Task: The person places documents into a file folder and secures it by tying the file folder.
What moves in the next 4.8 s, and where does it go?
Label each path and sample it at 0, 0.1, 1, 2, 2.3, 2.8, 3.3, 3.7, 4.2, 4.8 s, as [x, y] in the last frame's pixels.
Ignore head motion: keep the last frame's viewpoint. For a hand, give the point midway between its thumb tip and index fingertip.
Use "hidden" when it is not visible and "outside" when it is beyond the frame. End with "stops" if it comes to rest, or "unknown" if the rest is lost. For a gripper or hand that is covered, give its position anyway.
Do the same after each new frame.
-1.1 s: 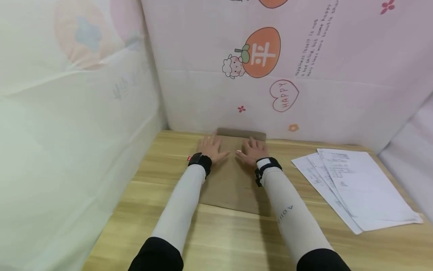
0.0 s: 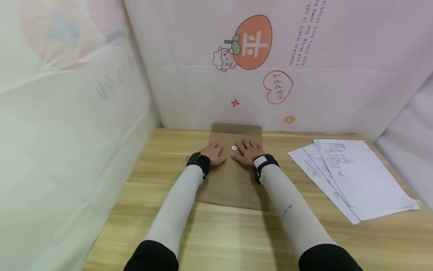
brown paper file folder: [233, 170] [232, 171] [238, 175] [233, 176] [231, 179] [224, 178] [223, 178] [223, 177] [229, 184] [233, 190]
right hand: [239, 149] [240, 149] [252, 161] [266, 157] [267, 165] [269, 189] [265, 182] [263, 174] [274, 189] [282, 200]

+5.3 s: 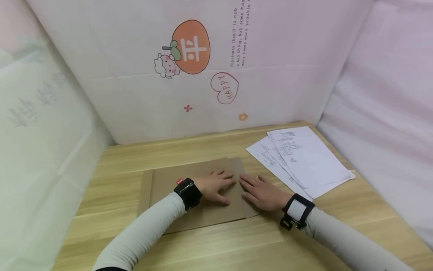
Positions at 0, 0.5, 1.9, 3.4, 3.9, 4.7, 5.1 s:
stack of printed documents: [304, 160] [304, 160] [300, 158] [296, 158] [292, 163] [292, 156] [288, 146]
right hand: [245, 188] [262, 174] [328, 156] [329, 143] [326, 155] [323, 146] [322, 137]

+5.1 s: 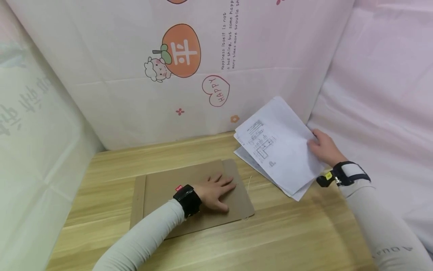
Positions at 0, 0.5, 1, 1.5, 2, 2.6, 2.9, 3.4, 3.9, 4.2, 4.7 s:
stack of printed documents: [279, 147] [267, 162] [264, 173] [257, 179] [259, 186] [261, 185] [259, 185] [260, 184] [258, 181] stops
right hand: [312, 137] [291, 145] [286, 154] [278, 157] [282, 158] [300, 180] [299, 178] [306, 175] [301, 171] [303, 176] [295, 183]

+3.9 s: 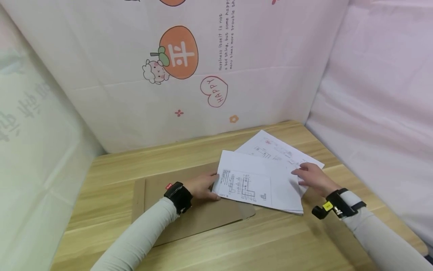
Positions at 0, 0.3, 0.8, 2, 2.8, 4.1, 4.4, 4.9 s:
brown paper file folder: [190, 202] [190, 202] [190, 202] [189, 201] [186, 196] stops
stack of printed documents: [258, 181] [259, 180] [259, 180] [269, 165] [273, 167] [267, 177] [263, 178] [256, 178]
right hand: [301, 169] [303, 174] [295, 182] [307, 168] [309, 166] [300, 166] [297, 166] [292, 166]

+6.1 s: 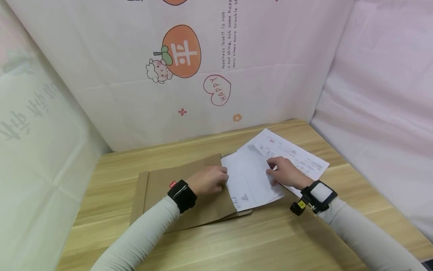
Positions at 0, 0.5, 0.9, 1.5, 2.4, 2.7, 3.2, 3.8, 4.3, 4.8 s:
stack of printed documents: [248, 180] [248, 180] [244, 181] [242, 182] [240, 184] [239, 184] [238, 184] [238, 186] [236, 187] hidden
right hand: [270, 169] [272, 170] [265, 174] [256, 178] [250, 179] [249, 180] [246, 178] [244, 181] [241, 183] [234, 187]

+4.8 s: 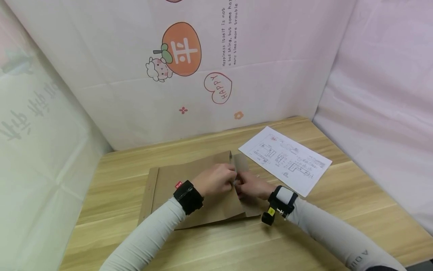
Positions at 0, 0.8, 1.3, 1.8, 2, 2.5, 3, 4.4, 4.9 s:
brown paper file folder: [199, 190] [197, 191] [197, 189] [198, 191] [198, 191] [196, 183] stops
left hand: [234, 184] [233, 184] [236, 183] [228, 183] [225, 186] [222, 177] [222, 174] stops
right hand: [236, 186] [231, 187] [238, 188] [243, 187] [243, 187] [240, 177] [252, 170] [314, 165] [314, 162]

